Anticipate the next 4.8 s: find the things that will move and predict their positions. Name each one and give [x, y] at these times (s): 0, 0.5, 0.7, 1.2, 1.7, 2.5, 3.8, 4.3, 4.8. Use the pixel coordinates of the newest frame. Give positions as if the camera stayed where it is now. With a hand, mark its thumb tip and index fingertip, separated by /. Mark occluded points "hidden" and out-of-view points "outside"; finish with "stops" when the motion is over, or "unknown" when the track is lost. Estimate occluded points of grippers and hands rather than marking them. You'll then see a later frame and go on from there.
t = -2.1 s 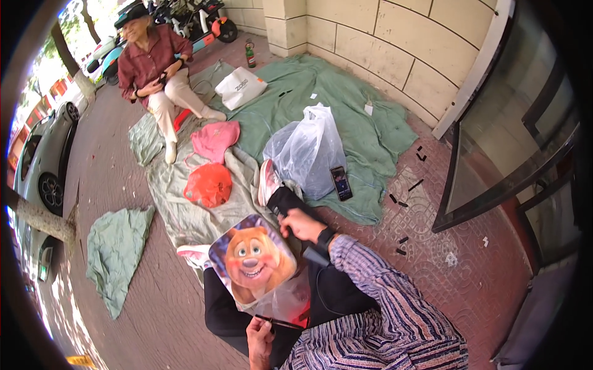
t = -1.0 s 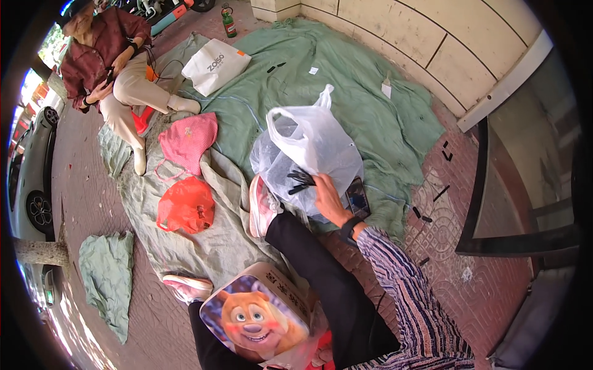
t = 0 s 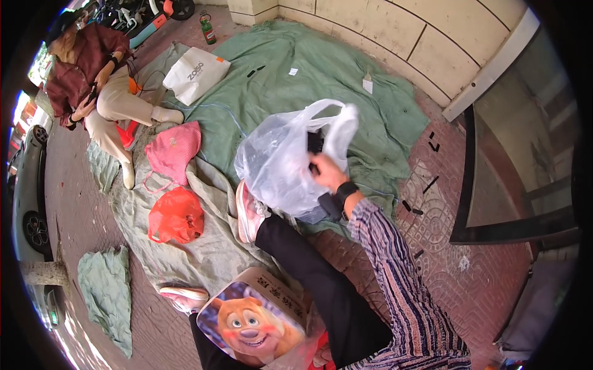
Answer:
bunch of short black straps: [313, 167] [302, 141] hidden hidden hidden hidden hidden hidden hidden
left hand: outside outside outside outside outside outside outside outside [284, 364]/[284, 359]
right hand: [302, 173]/[302, 167] [297, 164]/[297, 160] [303, 172]/[303, 162] outside/[295, 363] outside outside outside outside outside

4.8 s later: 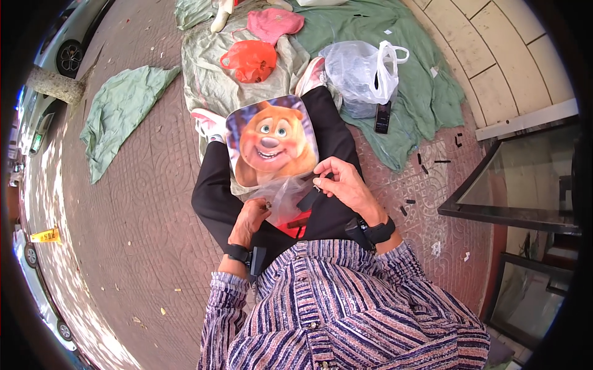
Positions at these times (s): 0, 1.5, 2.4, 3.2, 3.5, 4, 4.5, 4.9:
black strap: [309, 197] [279, 203] hidden [276, 203] [280, 202] hidden hidden hidden
left hand: [267, 207]/[268, 204] [285, 206]/[280, 201] [273, 205]/[279, 202] [284, 213]/[288, 214] [287, 211]/[289, 215] [286, 213]/[289, 215] [282, 214]/[289, 215] [279, 214]/[285, 214]
right hand: [318, 181]/[318, 174] [284, 197]/[288, 188] [274, 206]/[278, 199] [277, 205]/[281, 200] [277, 203]/[281, 202] [278, 205]/[283, 206] stops

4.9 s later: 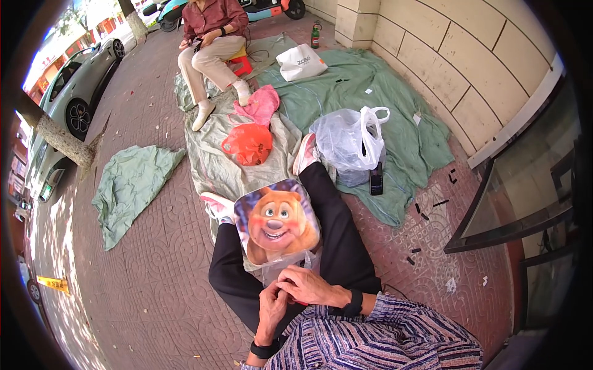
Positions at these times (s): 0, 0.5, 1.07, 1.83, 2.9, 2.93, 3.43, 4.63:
left hand: [285, 287]/[290, 286] [285, 290]/[294, 285] [286, 293]/[291, 286] [288, 289]/[292, 284] [298, 303]/[299, 299] [298, 304]/[299, 299] [300, 308]/[302, 303] [292, 290]/[293, 287]
right hand: [282, 284]/[284, 281] [283, 279]/[287, 279] [281, 285]/[285, 283] [280, 287]/[283, 285] [289, 303]/[290, 298] [289, 304]/[290, 299] [291, 307]/[293, 303] [281, 291]/[285, 286]

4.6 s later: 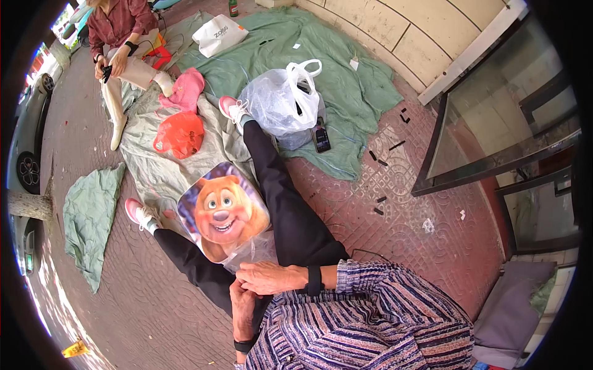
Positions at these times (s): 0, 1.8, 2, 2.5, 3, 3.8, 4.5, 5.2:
left hand: [257, 281]/[258, 278] [252, 273]/[257, 270] [254, 273]/[258, 266] [256, 278]/[257, 270] [256, 276]/[256, 270] [254, 276]/[253, 270] [245, 281]/[247, 276] [245, 278]/[247, 274]
right hand: [246, 286]/[248, 280] [256, 253]/[258, 256] [258, 251]/[260, 253] [256, 249]/[258, 252] [258, 248]/[259, 251] [258, 248]/[259, 252] [258, 248]/[259, 251] [247, 214]/[239, 206]

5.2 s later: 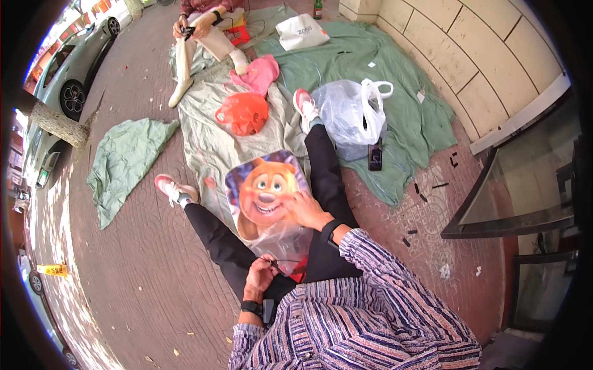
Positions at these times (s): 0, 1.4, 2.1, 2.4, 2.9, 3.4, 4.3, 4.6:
black strap: [280, 264] [283, 255] [291, 249] [289, 249] [286, 247] [289, 245] [296, 239] [295, 238]
left hand: [269, 263]/[272, 259] [282, 259]/[283, 252] [245, 285]/[242, 285] [238, 262]/[229, 262] [240, 270]/[238, 272] [231, 263]/[235, 271] [229, 255]/[241, 264] [232, 263]/[240, 269]
right hand: [293, 202]/[289, 193] [284, 263]/[287, 253] [295, 252]/[292, 248] [294, 250]/[290, 248] [291, 249]/[289, 247] [294, 247]/[290, 245] [297, 242]/[294, 240] [297, 243]/[295, 241]

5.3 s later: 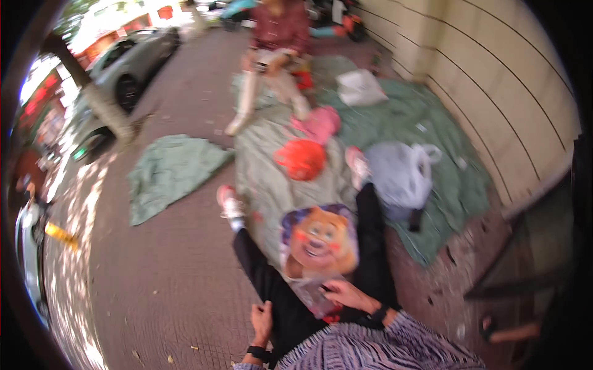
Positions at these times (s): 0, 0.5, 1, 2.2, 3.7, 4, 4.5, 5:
left hand: [269, 302]/[266, 308] [322, 310]/[315, 299] [326, 308]/[319, 304] [323, 309]/[317, 297] [322, 294]/[328, 294] [321, 296]/[326, 293] [325, 297]/[326, 292] [331, 302]/[327, 300]
right hand: [326, 296]/[322, 292] [325, 306]/[318, 299] [331, 300]/[320, 305] [327, 296]/[329, 276] [327, 291]/[329, 276] [333, 283]/[333, 274] stops

